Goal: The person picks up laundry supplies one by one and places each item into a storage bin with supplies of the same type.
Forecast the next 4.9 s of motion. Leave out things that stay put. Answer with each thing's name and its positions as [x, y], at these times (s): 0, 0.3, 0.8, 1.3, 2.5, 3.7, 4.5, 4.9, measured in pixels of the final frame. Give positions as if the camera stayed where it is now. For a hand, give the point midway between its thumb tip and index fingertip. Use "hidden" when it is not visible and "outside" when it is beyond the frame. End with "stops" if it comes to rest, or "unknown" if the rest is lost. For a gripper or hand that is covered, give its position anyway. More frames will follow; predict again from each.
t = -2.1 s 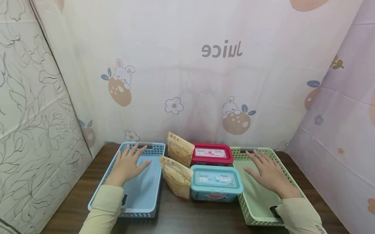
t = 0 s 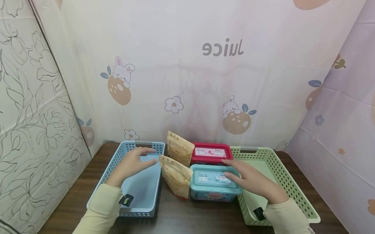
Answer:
yellow laundry pouch: [177, 177] [177, 177] [177, 177] [177, 177] [177, 176] [177, 172] [177, 165] [178, 161]
left hand: [161, 157] [163, 157] [166, 159] [168, 162] [169, 164] [169, 158] [170, 150] [169, 145]
right hand: [229, 169] [223, 170] [211, 172] [197, 176] [194, 182] [193, 180] [195, 172] [195, 166]

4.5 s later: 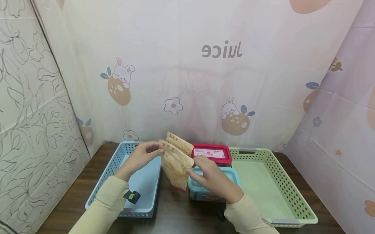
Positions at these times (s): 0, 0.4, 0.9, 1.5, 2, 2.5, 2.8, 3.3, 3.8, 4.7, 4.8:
yellow laundry pouch: [176, 165] [177, 161] [176, 160] [176, 160] [176, 160] [175, 159] [174, 159] [168, 157] [160, 154] [144, 153] [143, 153]
left hand: [169, 150] [168, 145] [166, 145] [165, 147] [165, 148] [163, 149] [160, 147] [154, 145] [146, 144] [129, 144] [129, 144]
right hand: [193, 173] [194, 167] [196, 164] [199, 158] [200, 153] [199, 152] [198, 151] [192, 149] [184, 147] [168, 145] [167, 145]

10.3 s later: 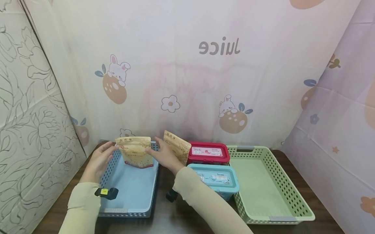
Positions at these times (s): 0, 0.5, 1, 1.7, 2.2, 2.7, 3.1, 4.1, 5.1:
left hand: [118, 144] [120, 144] [124, 146] [141, 147] [155, 147] [163, 145] [166, 143] [169, 137] [169, 136]
right hand: [156, 143] [156, 144] [160, 144] [177, 147] [185, 149] [190, 151] [193, 151] [198, 150] [194, 151]

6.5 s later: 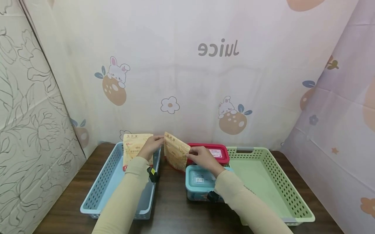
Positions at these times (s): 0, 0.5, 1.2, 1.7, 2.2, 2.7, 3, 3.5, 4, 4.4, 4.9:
yellow laundry pouch: [176, 151] [176, 151] [178, 147] [177, 143] [178, 140] [177, 139] [177, 140] [176, 141] [176, 142] [174, 142] [170, 143]
left hand: [171, 139] [171, 138] [171, 133] [171, 128] [170, 124] [169, 124] [168, 125] [165, 128] [165, 130] [164, 130] [158, 132]
right hand: [191, 157] [191, 156] [194, 149] [193, 145] [194, 139] [196, 137] [196, 136] [198, 133] [199, 133] [199, 133] [194, 134]

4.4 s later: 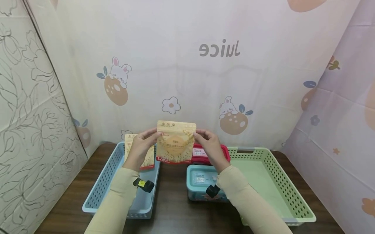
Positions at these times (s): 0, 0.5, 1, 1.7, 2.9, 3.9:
yellow laundry pouch: [175, 142] [171, 143] [160, 146] [142, 152] [132, 161] [131, 168]
left hand: [165, 130] [160, 132] [147, 133] [128, 138] [120, 150] [119, 158]
right hand: [200, 133] [195, 134] [184, 138] [165, 144] [154, 155] [152, 161]

